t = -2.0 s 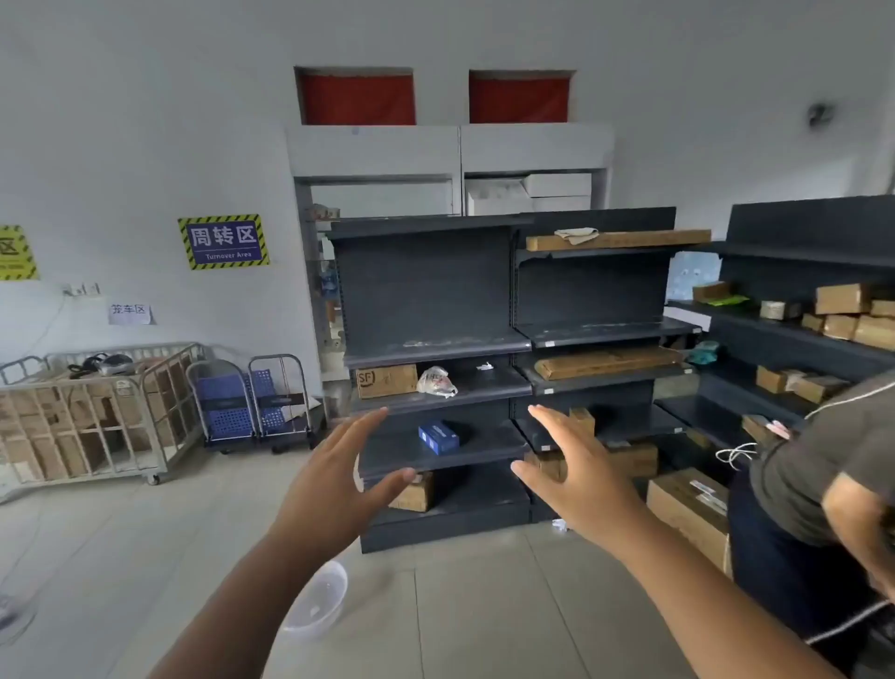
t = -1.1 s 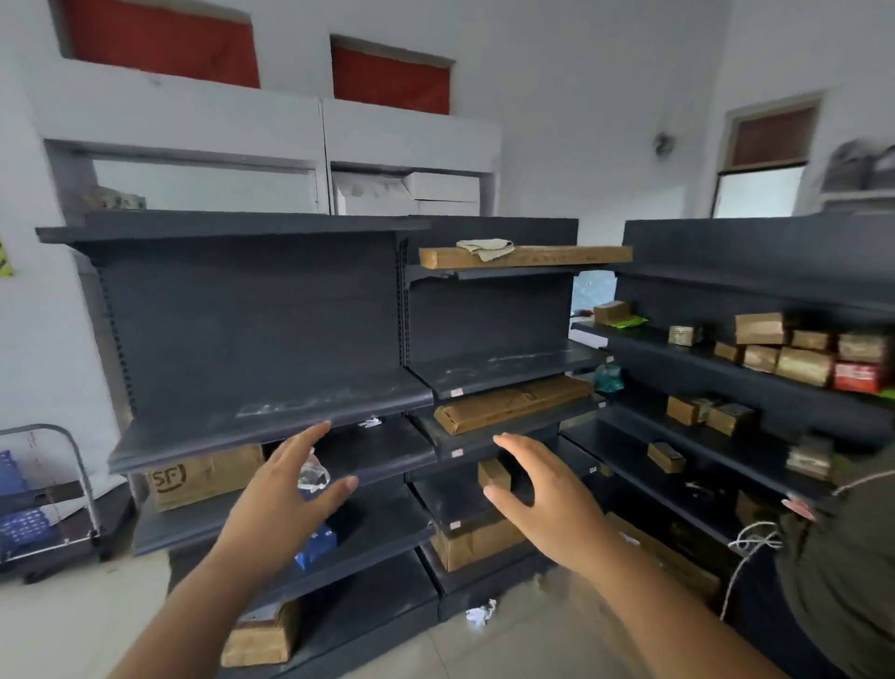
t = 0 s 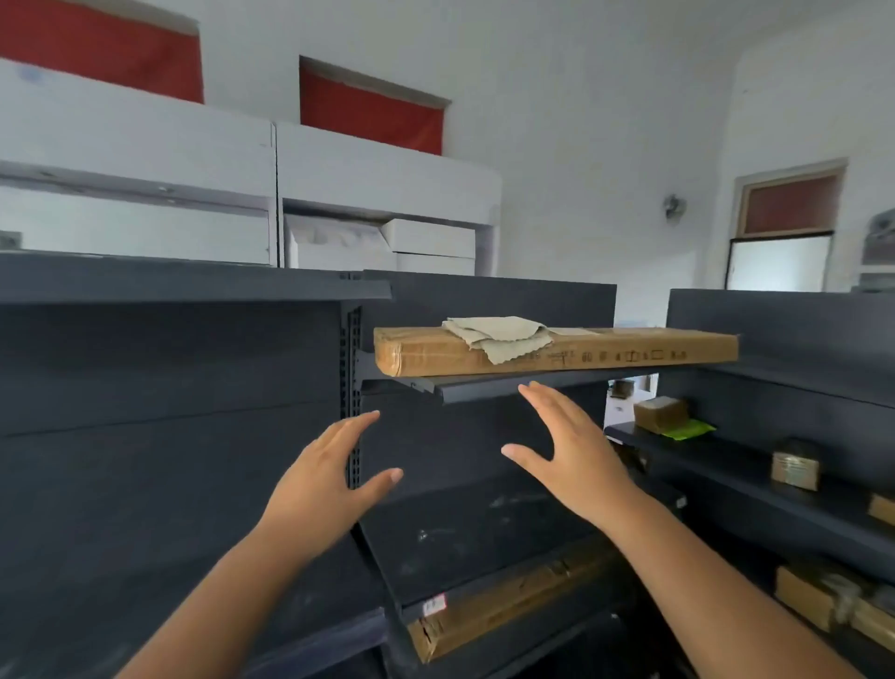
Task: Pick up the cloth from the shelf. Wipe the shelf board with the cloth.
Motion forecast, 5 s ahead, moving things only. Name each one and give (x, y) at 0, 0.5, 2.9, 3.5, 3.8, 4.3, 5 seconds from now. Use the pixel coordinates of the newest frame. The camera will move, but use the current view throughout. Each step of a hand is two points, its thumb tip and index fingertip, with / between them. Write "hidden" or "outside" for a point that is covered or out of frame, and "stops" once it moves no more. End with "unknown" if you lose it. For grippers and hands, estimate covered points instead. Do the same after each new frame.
beige textured cloth: (499, 336) (492, 333) (539, 463) (603, 466) (486, 488) (573, 459) (461, 469)
left hand: (399, 464)/(376, 402) (355, 431)/(342, 403) (485, 554)/(476, 546) (523, 552)/(500, 535) (521, 551)/(499, 535) (486, 580)/(477, 567) (446, 609)/(435, 580)
right hand: (505, 443)/(521, 381) (498, 367)/(498, 321) (548, 459)/(542, 462) (593, 476)/(595, 477) (485, 494)/(476, 493) (577, 472)/(571, 470) (477, 467)/(473, 462)

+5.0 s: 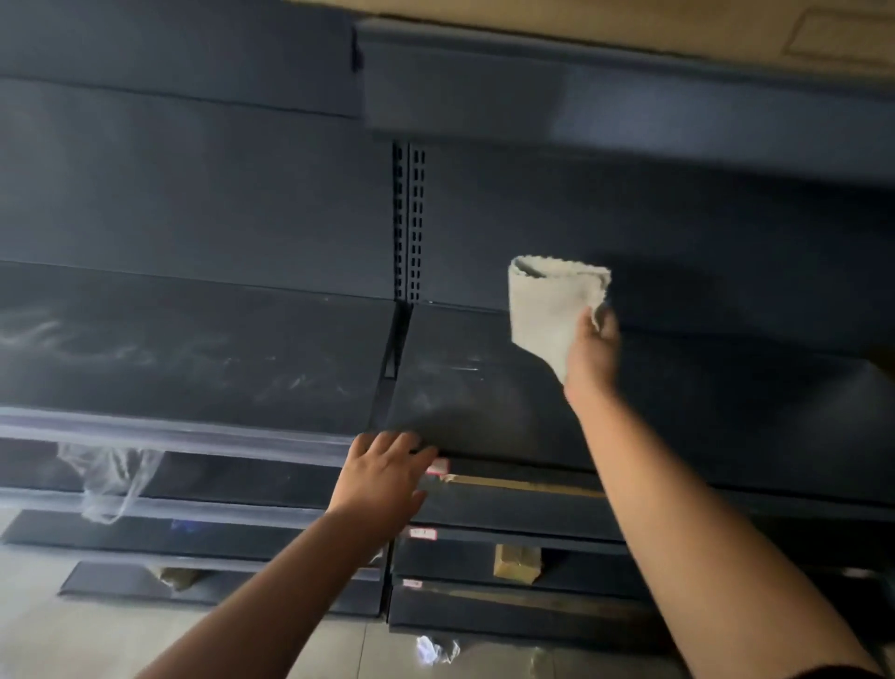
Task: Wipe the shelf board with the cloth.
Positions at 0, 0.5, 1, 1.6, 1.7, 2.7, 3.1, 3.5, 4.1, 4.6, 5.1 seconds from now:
beige textured cloth: (554, 308) (402, 362) (634, 328) (344, 319) (389, 315) (72, 315) (341, 321) (55, 298) (310, 296) (102, 253) (350, 301)
left hand: (432, 486)/(437, 443) (361, 498)/(371, 438) (290, 479)/(295, 437) (287, 474)/(300, 433) (284, 476)/(298, 426) outside/(21, 409) outside/(22, 407) outside outside outside/(0, 407) outside
right hand: (583, 315)/(584, 303) (385, 370)/(381, 356) (641, 353)/(641, 343) (371, 317)/(369, 308) (417, 309)/(411, 297) (95, 310)/(103, 294) (322, 334)/(330, 319) (75, 302)/(86, 296) (281, 300)/(294, 296) (126, 238)/(121, 229) (335, 305)/(339, 288)

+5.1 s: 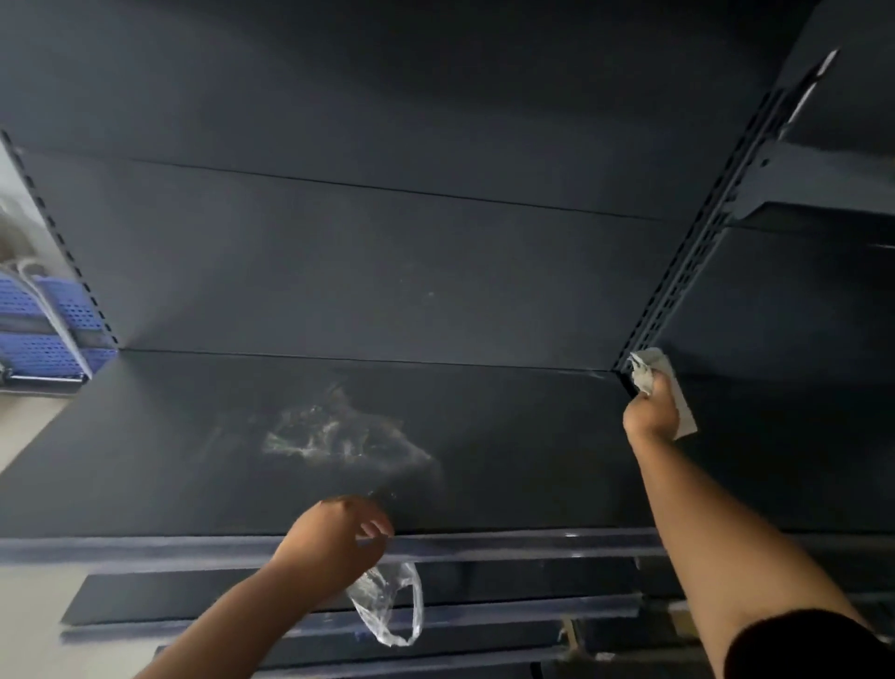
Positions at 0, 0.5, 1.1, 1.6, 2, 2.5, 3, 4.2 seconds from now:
beige textured cloth: (661, 386) (388, 374) (549, 451) (220, 424) (463, 459) (233, 380) (390, 385) (278, 447)
left hand: (378, 540)/(389, 547) (379, 534)/(393, 535) (275, 541)/(298, 532) (155, 572)/(182, 544) (153, 551)/(183, 543) (143, 552)/(183, 538) (118, 562)/(161, 536) outside/(17, 562)
right hand: (640, 391)/(637, 373) (410, 358)/(400, 357) (528, 471)/(520, 445) (258, 419)/(251, 407) (439, 478)/(437, 450) (261, 376)/(258, 358) (375, 410)/(371, 389) (255, 482)/(253, 450)

